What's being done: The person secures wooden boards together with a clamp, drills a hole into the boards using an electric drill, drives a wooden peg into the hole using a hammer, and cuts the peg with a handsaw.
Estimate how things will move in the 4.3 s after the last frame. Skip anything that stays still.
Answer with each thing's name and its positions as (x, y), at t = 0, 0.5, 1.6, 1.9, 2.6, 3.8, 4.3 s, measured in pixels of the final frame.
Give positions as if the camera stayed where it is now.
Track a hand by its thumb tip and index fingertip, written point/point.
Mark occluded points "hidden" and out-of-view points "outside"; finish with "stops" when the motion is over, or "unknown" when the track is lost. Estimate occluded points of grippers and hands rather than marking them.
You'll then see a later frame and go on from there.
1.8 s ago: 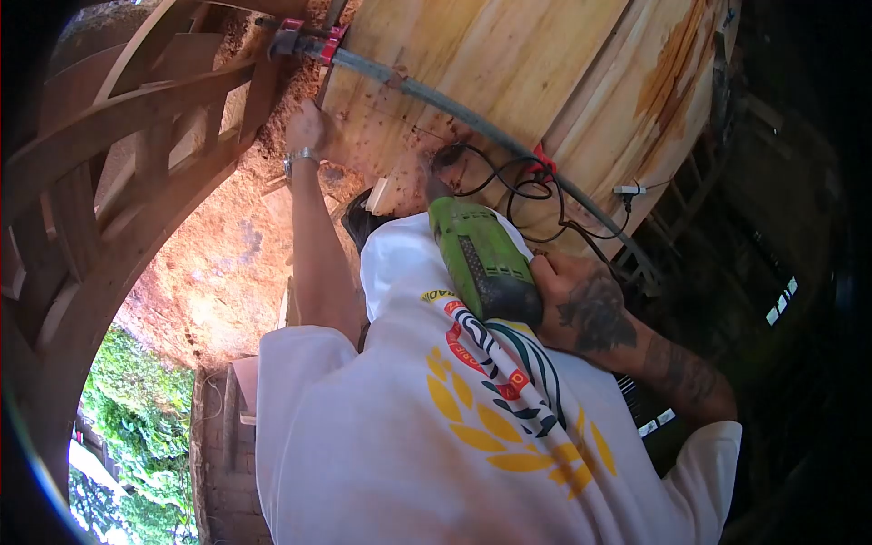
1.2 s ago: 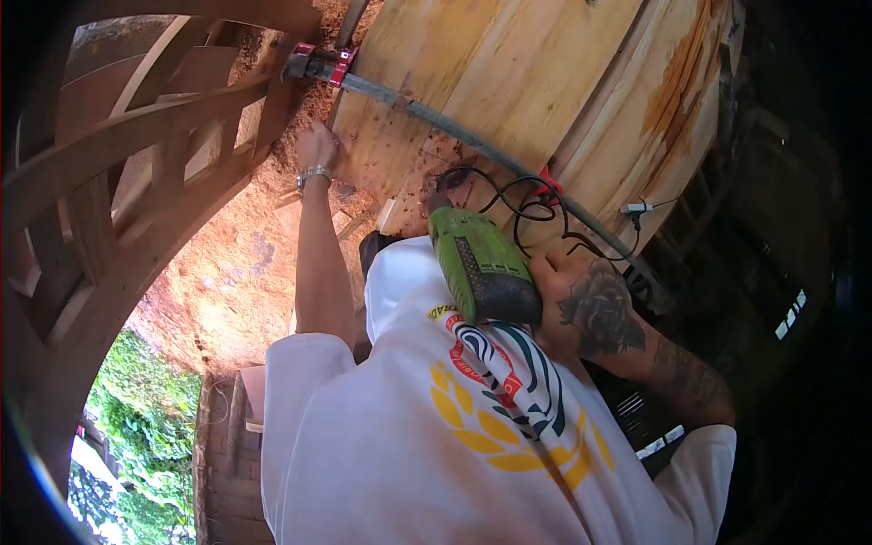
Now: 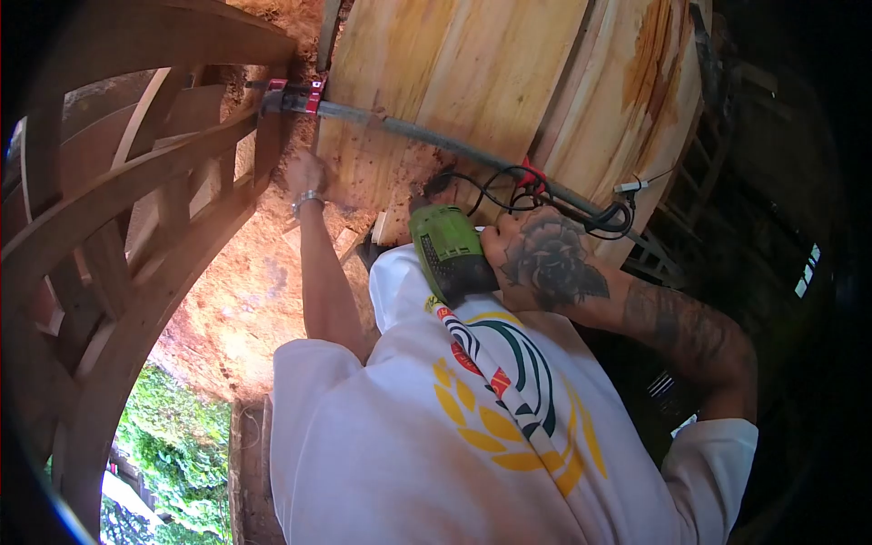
green electric drill: (447, 248) (442, 235) (532, 283) (498, 295) (433, 268) (548, 270) (576, 271)
left hand: (304, 147)/(306, 163) (301, 145)/(304, 160) (298, 164)/(307, 168) (298, 172)/(318, 171) (302, 174)/(320, 177) (425, 207)/(433, 170) (337, 187)/(302, 167)
right hand: (504, 267)/(502, 240) (502, 263)/(497, 232) (579, 342)/(578, 313) (546, 350)/(543, 322) (498, 321)/(488, 283) (583, 342)/(584, 315) (601, 337)/(601, 314)

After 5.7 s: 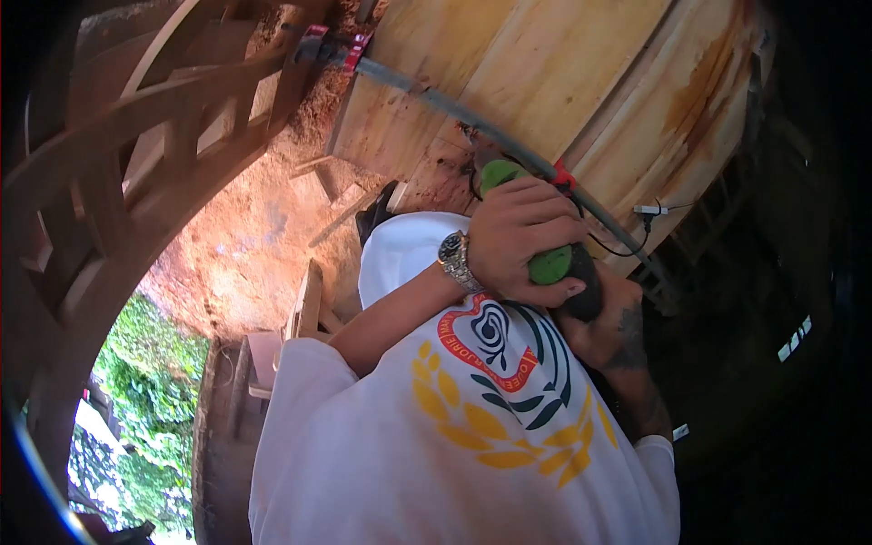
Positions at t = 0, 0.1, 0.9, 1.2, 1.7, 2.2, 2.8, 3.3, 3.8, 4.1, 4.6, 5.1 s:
green electric drill: (531, 225) (531, 225) (521, 226) (511, 224) (510, 231) (513, 226) (521, 214) (519, 214) (512, 212) (514, 204) (519, 195) (510, 191)
left hand: (575, 282)/(580, 236) (575, 282)/(580, 236) (568, 289)/(564, 245) (553, 287)/(547, 243) (546, 287)/(553, 246) (552, 280)/(561, 242) (562, 263)/(566, 218) (554, 257)/(557, 212) (542, 260)/(543, 213) (535, 247)/(531, 199) (530, 242)/(526, 190) (480, 212)/(483, 161)
right hand: (558, 294)/(571, 266) (558, 292)/(570, 266) (553, 295)/(568, 269) (549, 293)/(561, 275) (542, 300)/(551, 273) (549, 301)/(560, 276) (564, 282)/(572, 262) (559, 282)/(577, 261) (540, 287)/(571, 250) (552, 271)/(571, 236) (564, 261)/(574, 231) (553, 262)/(565, 231)

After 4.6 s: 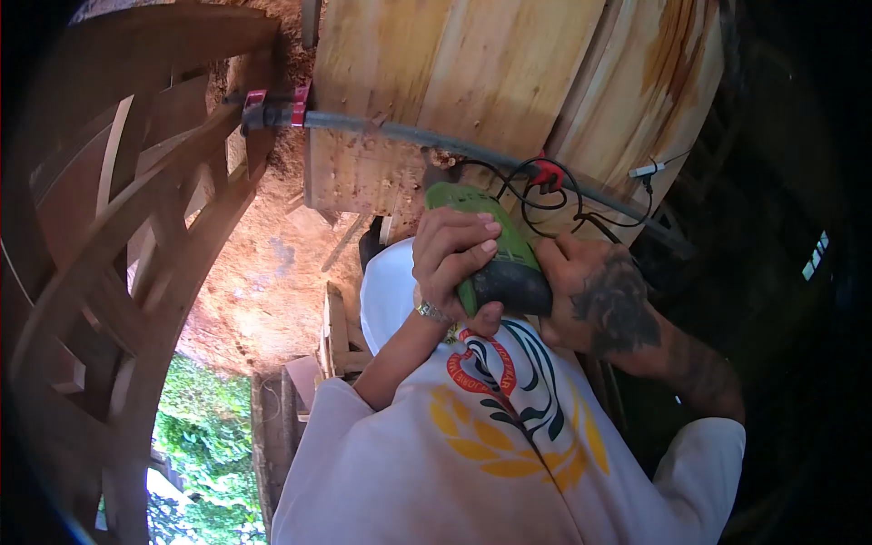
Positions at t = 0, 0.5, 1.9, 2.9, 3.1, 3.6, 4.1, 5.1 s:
green electric drill: (488, 245) (478, 243) (465, 235) (497, 275) (485, 281) (468, 270) (454, 267) (455, 256)
left hand: (504, 299)/(492, 246) (449, 280)/(443, 221) (298, 138)/(307, 164) (298, 141)/(306, 156) (294, 143)/(304, 153) (414, 320)/(404, 223) (476, 351)/(473, 255) (477, 318)/(466, 235)
right hand: (546, 297)/(553, 264) (536, 300)/(543, 266) (536, 258)/(531, 217) (574, 344)/(569, 296) (560, 346)/(555, 300) (535, 327)/(526, 277) (533, 321)/(529, 280) (534, 300)/(528, 257)

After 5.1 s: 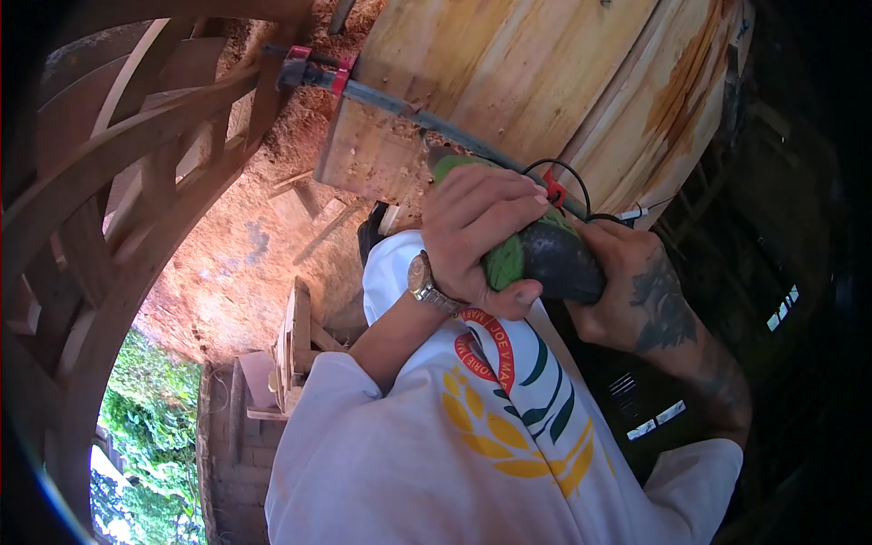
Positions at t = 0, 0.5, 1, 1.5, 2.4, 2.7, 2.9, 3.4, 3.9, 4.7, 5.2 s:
green electric drill: (515, 229) (494, 227) (474, 211) (465, 228) (466, 237) (464, 234) (465, 227) (452, 214) (449, 208) (504, 262) (664, 313)
left hand: (543, 283)/(538, 206) (502, 290)/(505, 201) (330, 104)/(326, 110) (347, 92)/(339, 113) (350, 93)/(337, 112) (349, 94)/(336, 116) (348, 94)/(337, 117) (349, 93)/(337, 113) (347, 94)/(333, 110) (349, 98)/(332, 118) (365, 124)/(333, 112)
right hand: (574, 284)/(574, 242) (553, 290)/(556, 237) (551, 281)/(558, 238) (539, 309)/(538, 255) (545, 304)/(547, 264) (550, 291)/(548, 257) (548, 280)/(545, 249) (532, 258)/(531, 224) (522, 246)/(524, 215) (578, 326)/(580, 286) (640, 375)/(643, 339)

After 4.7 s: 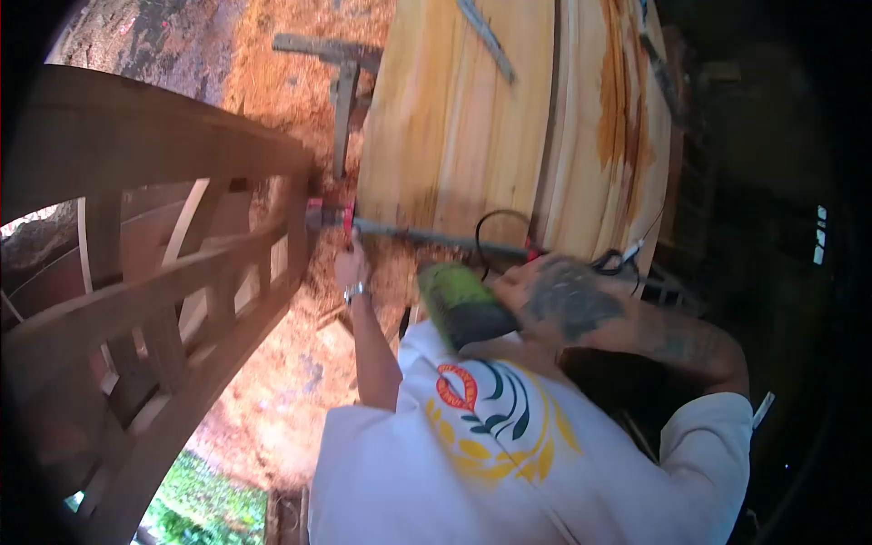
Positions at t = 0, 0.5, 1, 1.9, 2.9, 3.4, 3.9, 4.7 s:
green electric drill: (461, 300) (660, 306) (659, 278) (638, 217) (626, 213) stops
left hand: (357, 230)/(351, 248) (372, 246)/(349, 243) (491, 297)/(478, 274) (508, 335)/(510, 304) (606, 320)/(603, 317) (644, 360)/(643, 357) (675, 332)/(674, 330) (703, 277)/(700, 274)
right hand: (528, 325)/(517, 296) (657, 367)/(650, 336) (655, 305)/(651, 290) (632, 235)/(628, 226) (520, 393)/(516, 394) (589, 393)/(584, 390) (606, 380)/(604, 377) (698, 291)/(695, 291)

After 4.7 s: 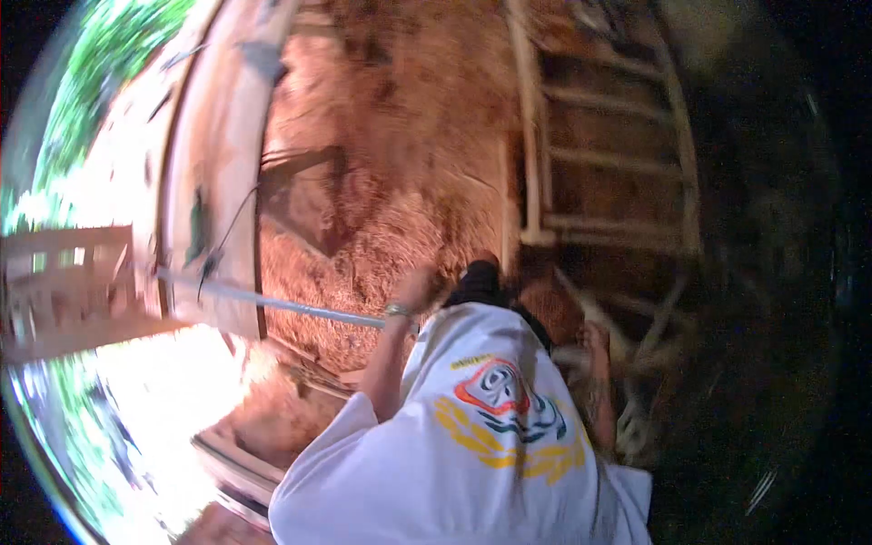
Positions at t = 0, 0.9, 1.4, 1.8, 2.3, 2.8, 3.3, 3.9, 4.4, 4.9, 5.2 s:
left hand: (442, 284)/(437, 278) (390, 56)/(391, 62) (380, 9)/(384, 20) outside outside outside outside outside outside outside outside
right hand: (586, 323)/(584, 324) (525, 69)/(525, 74) outside/(477, 2) outside outside outside outside outside outside outside outside

